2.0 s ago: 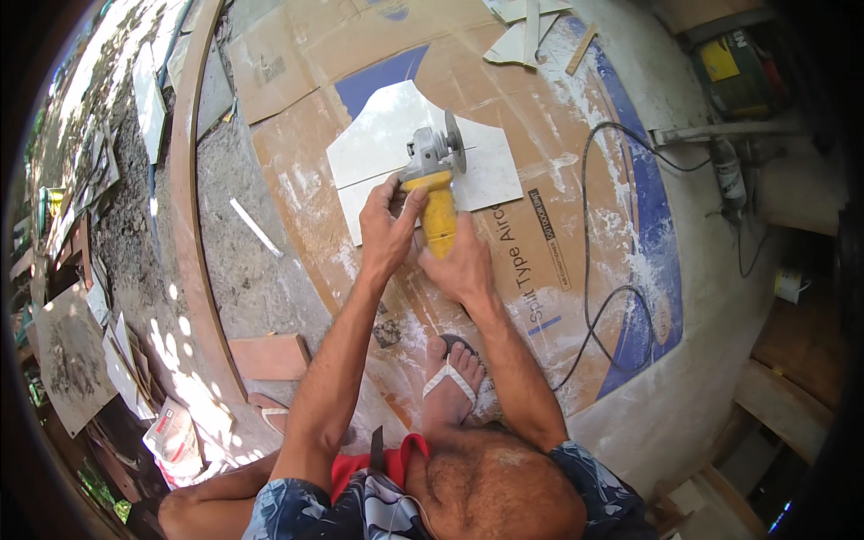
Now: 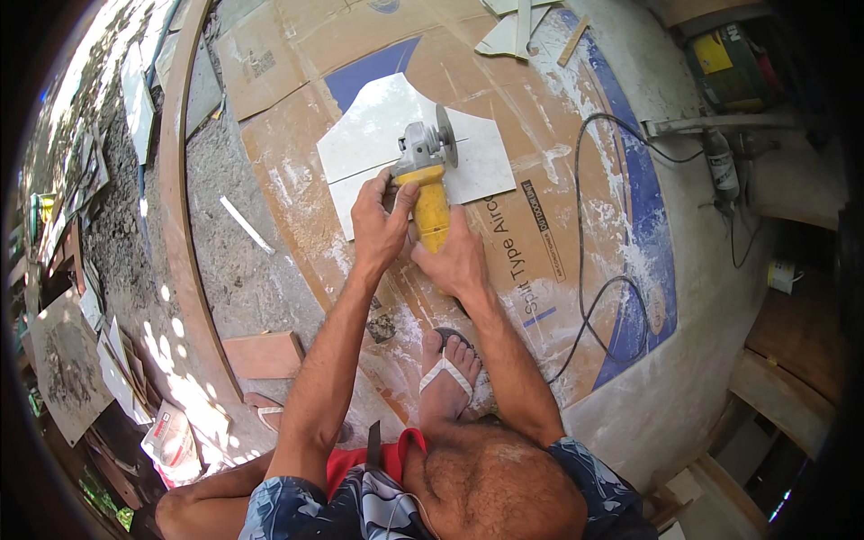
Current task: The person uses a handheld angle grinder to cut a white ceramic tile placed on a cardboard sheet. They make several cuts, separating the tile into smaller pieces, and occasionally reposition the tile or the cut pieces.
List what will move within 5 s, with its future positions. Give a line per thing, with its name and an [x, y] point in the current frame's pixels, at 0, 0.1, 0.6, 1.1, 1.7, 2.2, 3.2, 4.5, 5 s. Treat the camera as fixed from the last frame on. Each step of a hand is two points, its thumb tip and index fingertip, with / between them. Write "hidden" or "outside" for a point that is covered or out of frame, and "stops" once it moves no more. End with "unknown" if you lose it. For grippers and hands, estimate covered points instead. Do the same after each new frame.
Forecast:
yellow angle grinder: [427, 182] [427, 181] [427, 180] [428, 182] [428, 185] [432, 192] [437, 206] [440, 219] [442, 224]
left hand: [415, 184]/[394, 169] [414, 183]/[393, 168] [414, 181]/[397, 169] [414, 183]/[398, 171] [415, 186]/[400, 176] [417, 195]/[402, 182] [422, 209]/[409, 192] [423, 227]/[407, 203] [421, 232]/[407, 207]
right hand: [419, 245]/[446, 210] [419, 244]/[446, 208] [420, 243]/[446, 210] [420, 244]/[448, 212] [422, 247]/[449, 221] [423, 254]/[451, 229] unknown

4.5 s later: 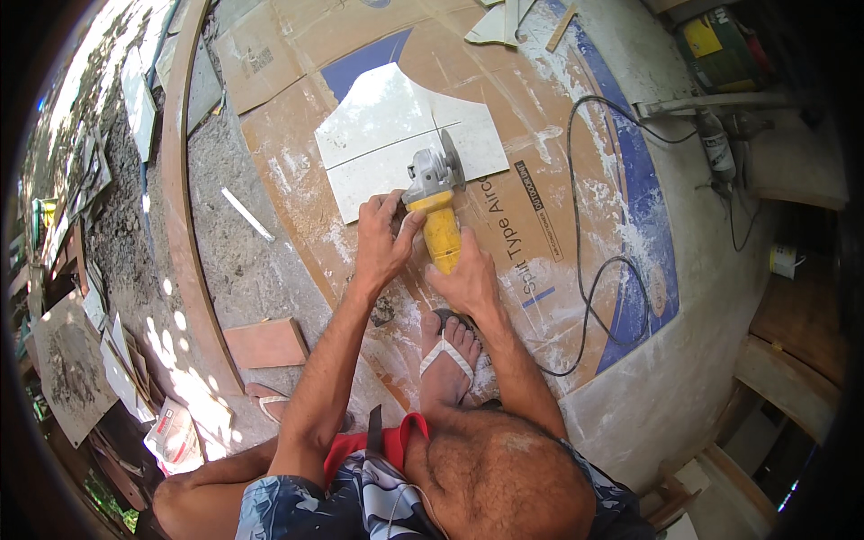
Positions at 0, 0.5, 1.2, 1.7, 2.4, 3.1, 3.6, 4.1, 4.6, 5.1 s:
yellow angle grinder: [436, 207] [438, 211] [453, 239] [543, 244] [532, 233] [514, 229] [482, 244] [485, 251] [461, 228] [393, 234]
large white tile with curved edge: [402, 128] [402, 128] [405, 130] [412, 96] stops
rectangular white tile piece: hidden hidden hidden [375, 167] [347, 198] [347, 199] [347, 199] [347, 199] [354, 187] [351, 180]
left hand: [420, 214]/[403, 192] [418, 219]/[403, 196] [382, 213]/[340, 187] [326, 182]/[283, 171] [360, 238]/[307, 198] [535, 259]/[495, 262] [459, 261]/[472, 253] [445, 241]/[483, 239] [386, 228]/[330, 211] [379, 256]/[354, 212]
right hand: [432, 265]/[458, 242] [433, 270]/[458, 244] [448, 293]/[472, 265] [510, 294]/[537, 276] [499, 280]/[526, 257] [488, 280]/[520, 261] [466, 301]/[491, 270] [455, 318]/[476, 275] [452, 291]/[472, 254] [412, 288]/[425, 250]

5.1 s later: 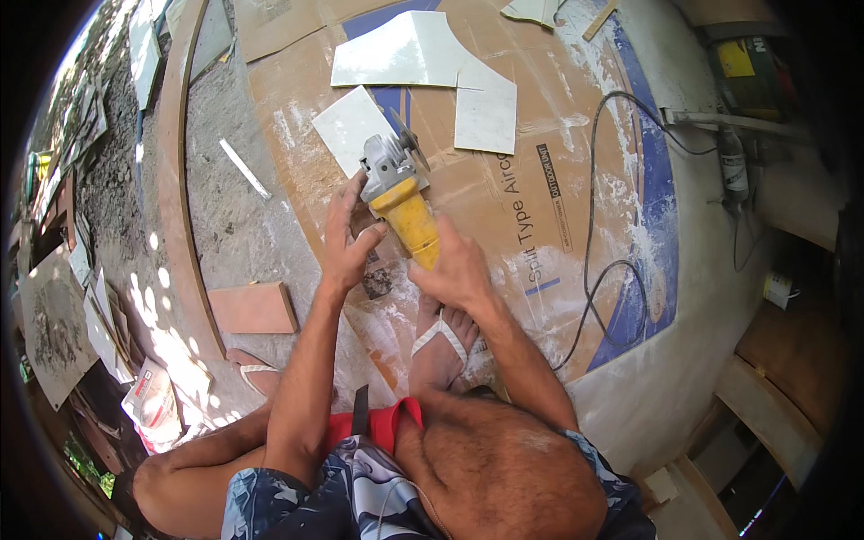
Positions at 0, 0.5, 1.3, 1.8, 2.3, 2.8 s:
yellow angle grinder: [400, 202] [408, 208] [410, 210] [410, 210] [415, 216] [417, 220]
left hand: [383, 224]/[361, 175] [401, 218]/[371, 182] [403, 221]/[375, 186] [404, 224]/[376, 188] [402, 226]/[377, 193] [406, 231]/[382, 196]
right hand: [414, 262]/[432, 223] [421, 268]/[439, 230] [421, 271]/[440, 234] [422, 272]/[440, 236] [424, 276]/[444, 240] [427, 280]/[446, 245]

